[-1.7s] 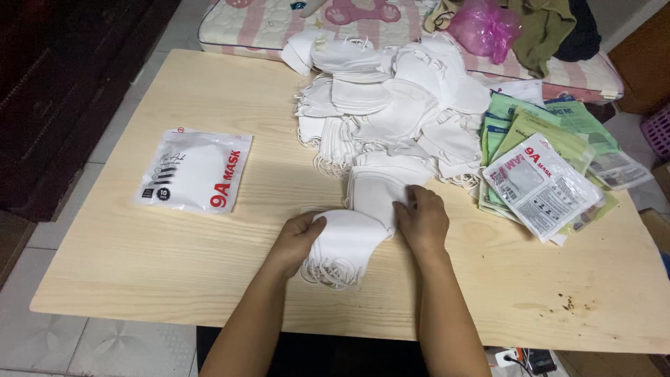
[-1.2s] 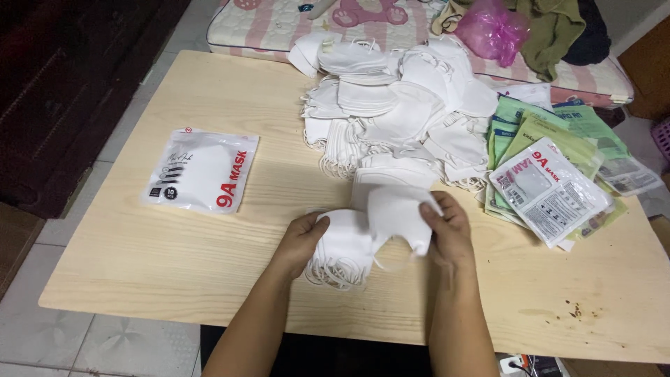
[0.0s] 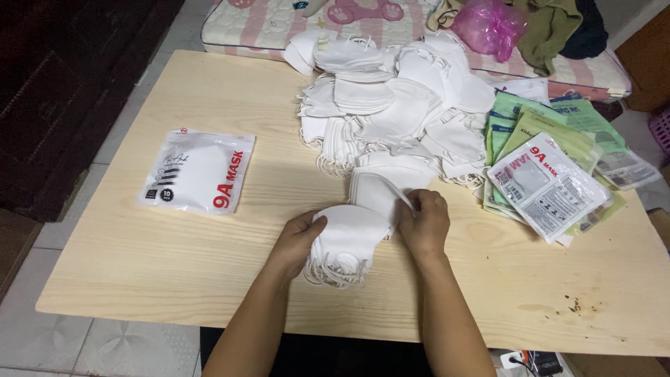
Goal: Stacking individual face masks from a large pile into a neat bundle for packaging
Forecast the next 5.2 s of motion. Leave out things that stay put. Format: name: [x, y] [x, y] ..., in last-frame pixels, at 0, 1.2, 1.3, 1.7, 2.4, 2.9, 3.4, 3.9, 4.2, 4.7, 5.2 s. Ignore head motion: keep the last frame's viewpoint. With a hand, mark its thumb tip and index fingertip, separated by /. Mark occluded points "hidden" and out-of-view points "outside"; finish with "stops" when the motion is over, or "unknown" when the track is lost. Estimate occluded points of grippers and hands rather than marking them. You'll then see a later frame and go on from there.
white face mask: [381, 197] [349, 231] [352, 227] [355, 231] hidden hidden hidden hidden hidden hidden hidden
white face mask: hidden hidden hidden [383, 185] [379, 192] [409, 184] [349, 236] hidden hidden hidden hidden
white face mask: hidden hidden hidden hidden hidden hidden [382, 189] [377, 196] [402, 189] [351, 233] hidden
left hand: [329, 216]/[335, 209] [323, 210]/[332, 209] [323, 209]/[333, 208] [322, 211]/[331, 212] [333, 222]/[334, 203] [336, 233]/[342, 222] [331, 217]/[338, 220] [329, 219]/[333, 219] [324, 215]/[336, 216] [334, 217]/[340, 218] [329, 218]/[331, 207]
right hand: [403, 204]/[413, 198] [378, 215]/[383, 211] [377, 212]/[385, 205] [382, 210]/[387, 206] [399, 204]/[409, 192] [443, 188]/[451, 188] [372, 219]/[373, 215] [403, 196]/[409, 192] [436, 191]/[440, 191] [374, 212]/[377, 206] [405, 194]/[413, 192]

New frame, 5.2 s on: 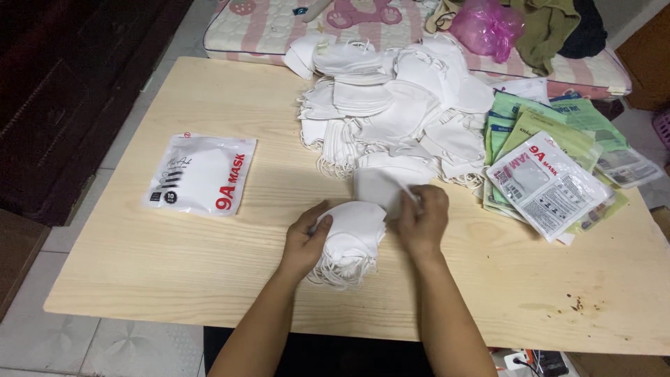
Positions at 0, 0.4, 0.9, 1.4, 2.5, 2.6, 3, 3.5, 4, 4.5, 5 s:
bundle of white face masks: [347, 242] [345, 243] [284, 202] [273, 209] [353, 240] [353, 241] [348, 242] stops
stack of white face masks: hidden hidden [341, 249] [340, 254] [382, 190] stops
white face mask: [383, 192] [370, 220] hidden hidden hidden hidden hidden hidden hidden hidden hidden
white face mask: hidden hidden hidden hidden hidden hidden [399, 200] [396, 203] [357, 243] hidden hidden
left hand: [329, 219]/[331, 208] [321, 211]/[332, 207] [260, 197]/[269, 194] [255, 198]/[264, 194] [326, 216]/[338, 208] [325, 215]/[338, 209] [329, 219]/[341, 212] stops
right hand: [404, 195]/[412, 192] [386, 211]/[394, 192] [361, 218]/[366, 204] [341, 253]/[344, 219] [369, 219]/[370, 213] [364, 219]/[365, 213] [391, 201]/[392, 196] [415, 194]/[422, 194] [366, 226]/[373, 218] [399, 204]/[423, 177] [436, 190]/[446, 191]

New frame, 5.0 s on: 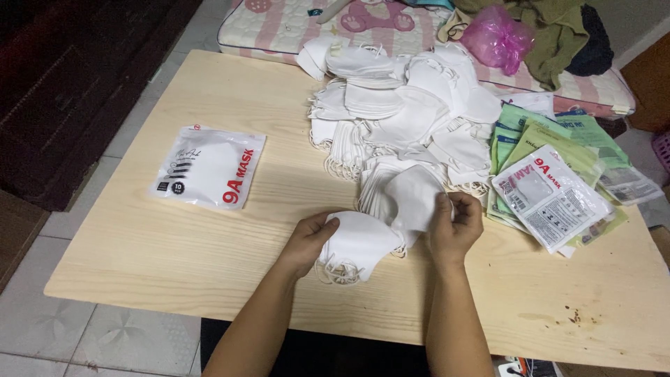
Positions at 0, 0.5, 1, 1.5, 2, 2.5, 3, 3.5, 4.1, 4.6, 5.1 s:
white face mask: [412, 198] [364, 242] hidden hidden hidden hidden hidden hidden hidden hidden hidden
white face mask: hidden hidden [402, 205] [405, 210] [426, 195] [363, 242] hidden hidden hidden hidden hidden
white face mask: hidden hidden hidden hidden hidden hidden [398, 206] [409, 201] [368, 243] hidden hidden
white face mask: hidden hidden hidden hidden hidden hidden hidden hidden hidden [378, 226] [363, 242]
right hand: [444, 195]/[454, 196] [376, 223]/[380, 216] [408, 209]/[432, 188] [426, 197]/[439, 195] [459, 195]/[468, 198] [379, 224]/[382, 218] [408, 215]/[420, 197] [428, 199]/[438, 197] [382, 226]/[384, 219] [394, 210]/[396, 202] [376, 225]/[376, 221]

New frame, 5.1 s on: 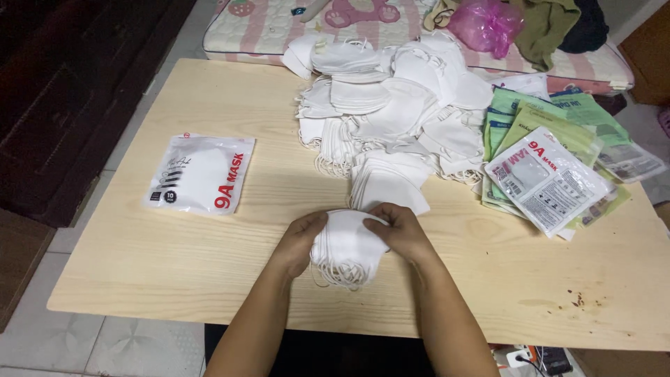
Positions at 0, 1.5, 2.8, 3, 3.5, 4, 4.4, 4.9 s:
bundle of white face masks: [348, 245] [347, 248] [343, 249] [339, 246] [350, 248] [346, 232] [340, 228] [348, 231]
white face mask: hidden [410, 221] [351, 245] [371, 233] [358, 244] hidden hidden hidden
white face mask: hidden hidden hidden hidden hidden [384, 187] [402, 184] [358, 224]
left hand: [331, 217]/[338, 210] [335, 234]/[341, 225] [327, 222]/[331, 218] [323, 217]/[328, 212] [337, 222]/[340, 220] [315, 198]/[325, 193] [311, 189]/[321, 183] [325, 191]/[341, 185]
right hand: [367, 221]/[368, 217] [429, 199]/[438, 192] [358, 229]/[361, 223] [387, 211]/[390, 203] [364, 217]/[366, 211] [394, 202]/[405, 190] [423, 189]/[436, 187] [380, 210]/[385, 201]

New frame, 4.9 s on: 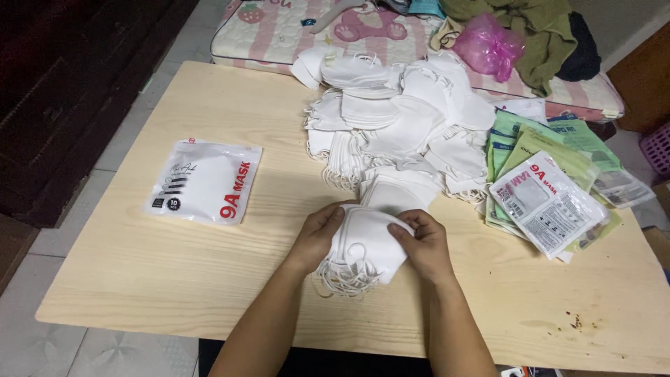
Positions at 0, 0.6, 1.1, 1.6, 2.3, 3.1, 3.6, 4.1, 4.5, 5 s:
white face mask: hidden hidden hidden [396, 200] [401, 205] [375, 228] [361, 233] hidden hidden hidden
left hand: [341, 206]/[356, 201] [342, 205]/[352, 199] [346, 207]/[360, 204] [336, 207]/[341, 203] [340, 211]/[345, 204] [339, 205]/[350, 201] [343, 210]/[352, 205] [345, 212]/[355, 208] [351, 216]/[361, 215] [356, 220]/[367, 218]
right hand: [393, 227]/[398, 219] [400, 216]/[405, 214] [386, 223]/[390, 218] [409, 215]/[422, 203] [422, 207]/[429, 202] [402, 211]/[406, 204] [386, 216]/[389, 212] [380, 222]/[386, 213] [377, 227]/[380, 221] [386, 230]/[390, 220]

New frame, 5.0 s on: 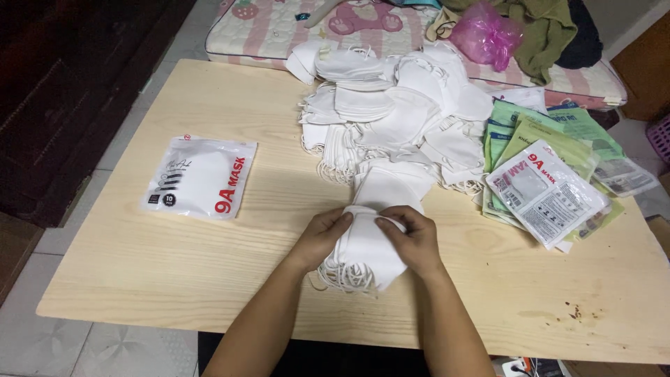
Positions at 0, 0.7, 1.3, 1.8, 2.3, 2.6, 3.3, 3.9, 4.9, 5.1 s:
bundle of white face masks: [363, 247] [300, 194] [303, 194] [317, 205] [342, 227] [354, 237] [345, 224] [341, 227] [329, 214] [330, 215]
stack of white face masks: hidden [335, 250] [327, 257] [372, 211] [379, 219] stops
white face mask: hidden hidden hidden hidden [420, 200] [364, 240] hidden hidden hidden hidden
white face mask: hidden hidden hidden hidden hidden hidden [388, 206] [401, 221] [335, 209] hidden
left hand: [350, 214]/[361, 211] [285, 187]/[289, 177] [288, 187]/[288, 178] [300, 189]/[300, 180] [331, 207]/[333, 195] [339, 211]/[344, 200] [327, 203]/[329, 193] [333, 207]/[336, 196] [309, 195]/[311, 188] [309, 195]/[311, 188]
right hand: [380, 223]/[384, 213] [345, 245]/[356, 218] [344, 249]/[352, 222] [396, 210]/[410, 187] [454, 201]/[456, 197] [368, 221]/[376, 211] [392, 217]/[401, 205] [427, 206]/[436, 198] [392, 217]/[402, 210] [392, 217]/[401, 202]

